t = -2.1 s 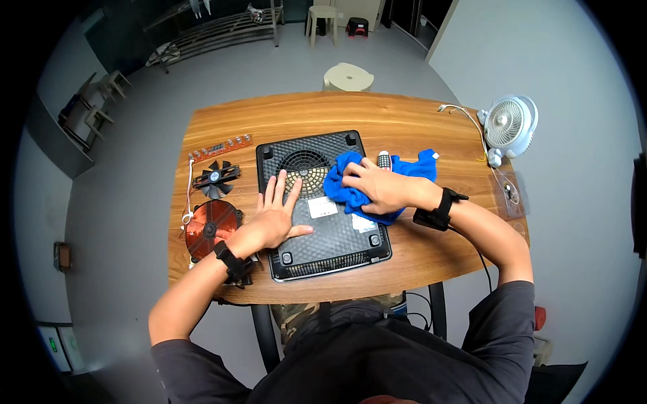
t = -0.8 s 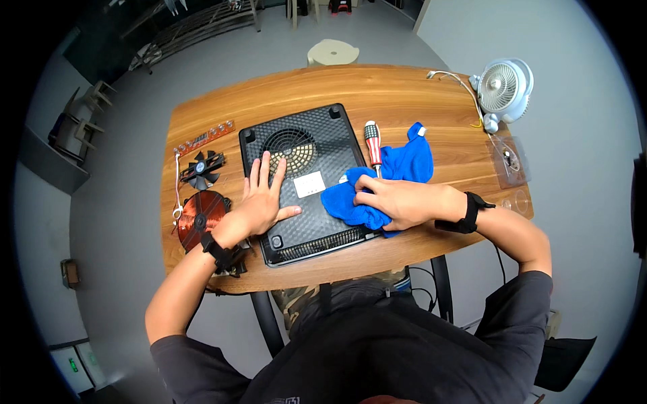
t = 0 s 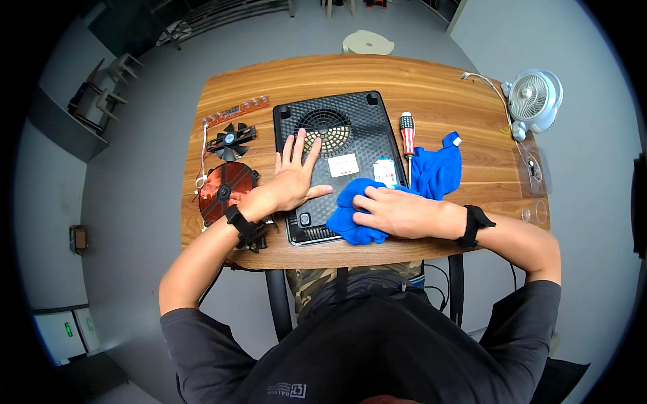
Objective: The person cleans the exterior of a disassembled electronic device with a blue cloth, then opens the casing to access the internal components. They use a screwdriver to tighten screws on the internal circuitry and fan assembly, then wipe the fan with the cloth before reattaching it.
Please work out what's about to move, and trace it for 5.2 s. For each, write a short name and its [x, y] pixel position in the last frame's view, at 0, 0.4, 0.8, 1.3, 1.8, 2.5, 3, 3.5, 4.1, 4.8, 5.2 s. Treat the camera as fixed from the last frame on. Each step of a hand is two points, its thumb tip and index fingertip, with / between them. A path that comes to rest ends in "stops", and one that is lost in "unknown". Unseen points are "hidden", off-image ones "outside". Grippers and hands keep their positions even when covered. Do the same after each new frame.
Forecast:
blue cloth: [356, 217] [310, 225] [345, 219] [401, 178] [401, 197] [391, 199] [363, 219] [361, 184] [366, 187] [405, 166] [435, 214]
right hand: [373, 225]/[360, 218] [328, 233]/[314, 226] [370, 221]/[340, 210] [365, 146]/[351, 128] [373, 167]/[351, 155] [342, 182]/[319, 170] [309, 233]/[290, 228] [291, 159]/[276, 159] [285, 169]/[266, 159] [394, 99]/[381, 76] [419, 196]/[407, 165]

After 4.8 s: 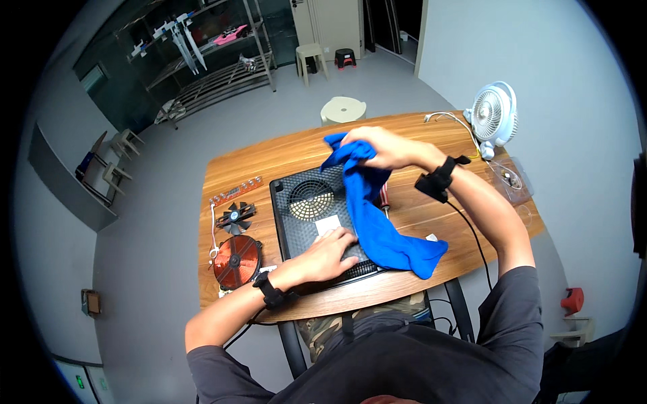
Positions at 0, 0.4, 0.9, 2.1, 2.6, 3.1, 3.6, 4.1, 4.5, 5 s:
blue cloth: [372, 217] [410, 250] [412, 253] [431, 175] stops
black plastic vented casing: [326, 222] [326, 222] [326, 222] [329, 223] [331, 224] [329, 224] [325, 218] [311, 218] [291, 218] [248, 218]
left hand: [356, 261]/[356, 238] [368, 255]/[370, 230] [346, 227]/[342, 216] [285, 180]/[272, 189] [287, 182]/[274, 191] [283, 180]/[272, 190] [277, 181]/[262, 186] [339, 166]/[299, 140] [307, 164]/[270, 134] [241, 165]/[232, 158]
right hand: [356, 164]/[342, 148] [397, 239]/[381, 216] [402, 245]/[386, 228] [370, 163]/[380, 153] [341, 165]/[356, 164] [338, 164]/[355, 163] [335, 157]/[351, 155] [309, 132]/[324, 135] [278, 122]/[291, 121] [278, 197]/[296, 201]

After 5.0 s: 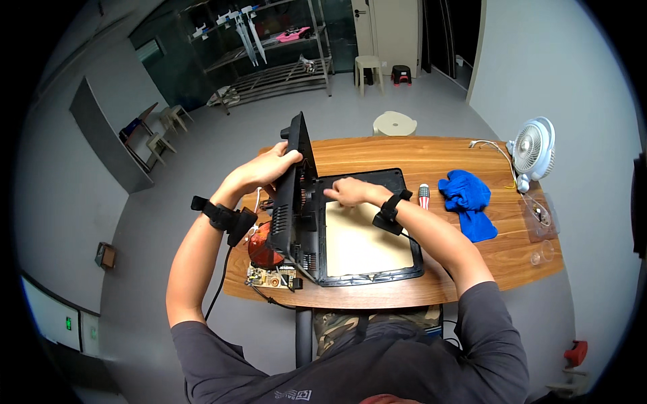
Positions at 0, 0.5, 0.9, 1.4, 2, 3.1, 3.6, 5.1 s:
black plastic vented casing: [296, 202] [283, 204] [335, 211] [366, 228] stops
left hand: [300, 153]/[291, 146] [243, 160]/[242, 143] [281, 196]/[279, 174] [315, 212]/[315, 192] [318, 214]/[312, 201] [320, 216]/[310, 206] [322, 215]/[311, 203] [267, 289]/[256, 265]
right hand: [324, 192]/[340, 200] [317, 206]/[336, 217] [374, 185]/[384, 187] [405, 201]/[414, 207] [405, 206]/[413, 212] [408, 206]/[415, 211] [408, 204]/[417, 210] [286, 229]/[297, 225]

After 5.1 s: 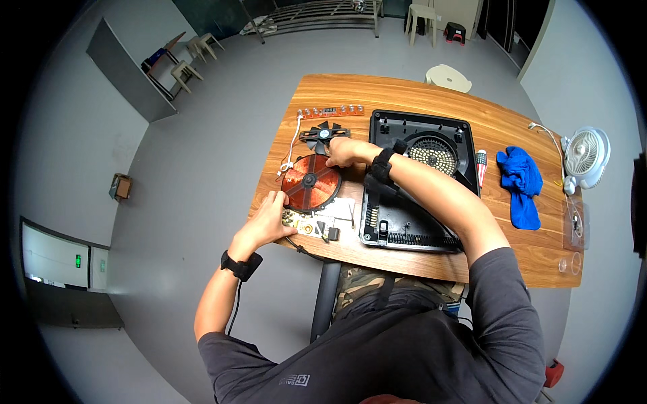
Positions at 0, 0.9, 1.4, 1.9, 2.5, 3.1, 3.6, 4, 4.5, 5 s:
copper coil and circuit board assembly: [310, 189] [319, 190] [321, 192] [321, 189] [340, 162] [427, 165] [426, 172] stops
left hand: [294, 233]/[286, 204] [295, 228]/[290, 194] [296, 229]/[290, 177] [293, 230]/[291, 181] [308, 215]/[304, 155] [397, 212]/[396, 152] [398, 213]/[397, 163] [402, 214]/[398, 167] [405, 210]/[403, 169] [379, 221]/[394, 191]
right hand: [325, 166]/[337, 164] [339, 158]/[339, 163] [342, 163]/[344, 168] [339, 158]/[343, 162] [366, 129]/[368, 137] [445, 139]/[447, 143] [444, 146]/[445, 150] [444, 147]/[443, 151] [446, 148]/[449, 152] [474, 148]/[482, 151]

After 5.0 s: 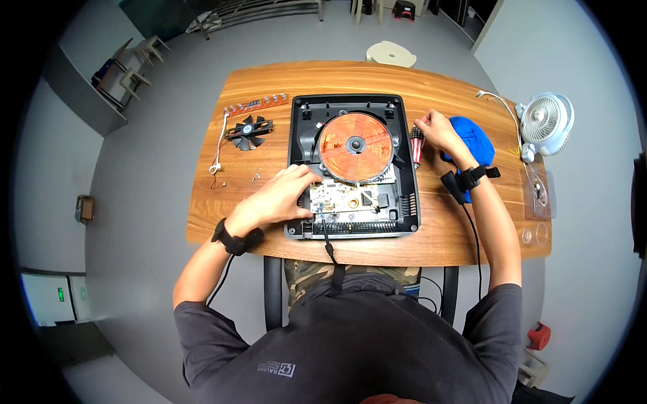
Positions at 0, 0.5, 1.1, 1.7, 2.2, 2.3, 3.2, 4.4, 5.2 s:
stars-and-stripes screwdriver: [417, 148] [417, 142] [414, 142] [413, 142] [425, 131] [428, 117] [292, 130] [327, 128] [344, 135]
small metal screw: hidden hidden hidden hidden hidden hidden hidden [292, 161] [313, 177]
left hand: [309, 212]/[321, 179] [314, 208]/[323, 170] [316, 207]/[328, 157] [312, 208]/[324, 159] [275, 172]/[279, 157] [253, 168]/[255, 160] [258, 169]/[257, 167] [291, 162]/[293, 154] [305, 213]/[315, 167]
right hand: [413, 122]/[424, 124] [413, 134]/[426, 135] [408, 135]/[423, 134] [407, 134]/[420, 135] [429, 109]/[437, 114] [437, 95]/[444, 100] [320, 104]/[332, 99] [348, 108]/[352, 103] [366, 114]/[371, 106]

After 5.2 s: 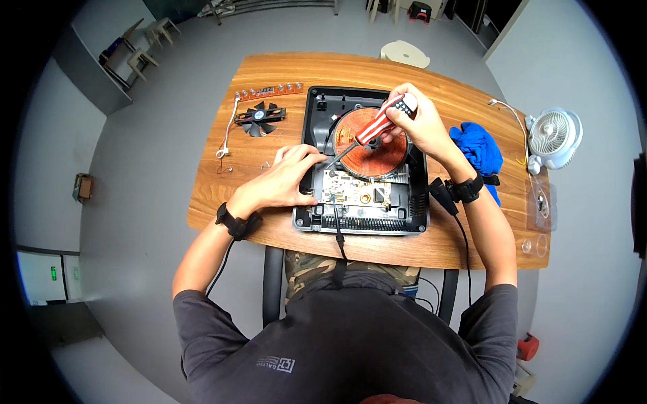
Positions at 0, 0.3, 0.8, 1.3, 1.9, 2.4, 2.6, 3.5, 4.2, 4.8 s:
stars-and-stripes screwdriver: [375, 127] [369, 136] [366, 137] [365, 140] [344, 156] [333, 162] [333, 163] [318, 172] [322, 172] hidden
small metal screw: [326, 169] [328, 177] [324, 178] [325, 182] [321, 195] hidden hidden hidden hidden hidden
right hand: [385, 110]/[390, 102] [376, 123]/[380, 112] [373, 122]/[377, 110] [371, 128]/[374, 116] [348, 160]/[345, 136] [335, 170]/[330, 145] [334, 171]/[329, 146] [310, 181]/[321, 159] [316, 175]/[332, 158] [310, 179]/[321, 160]

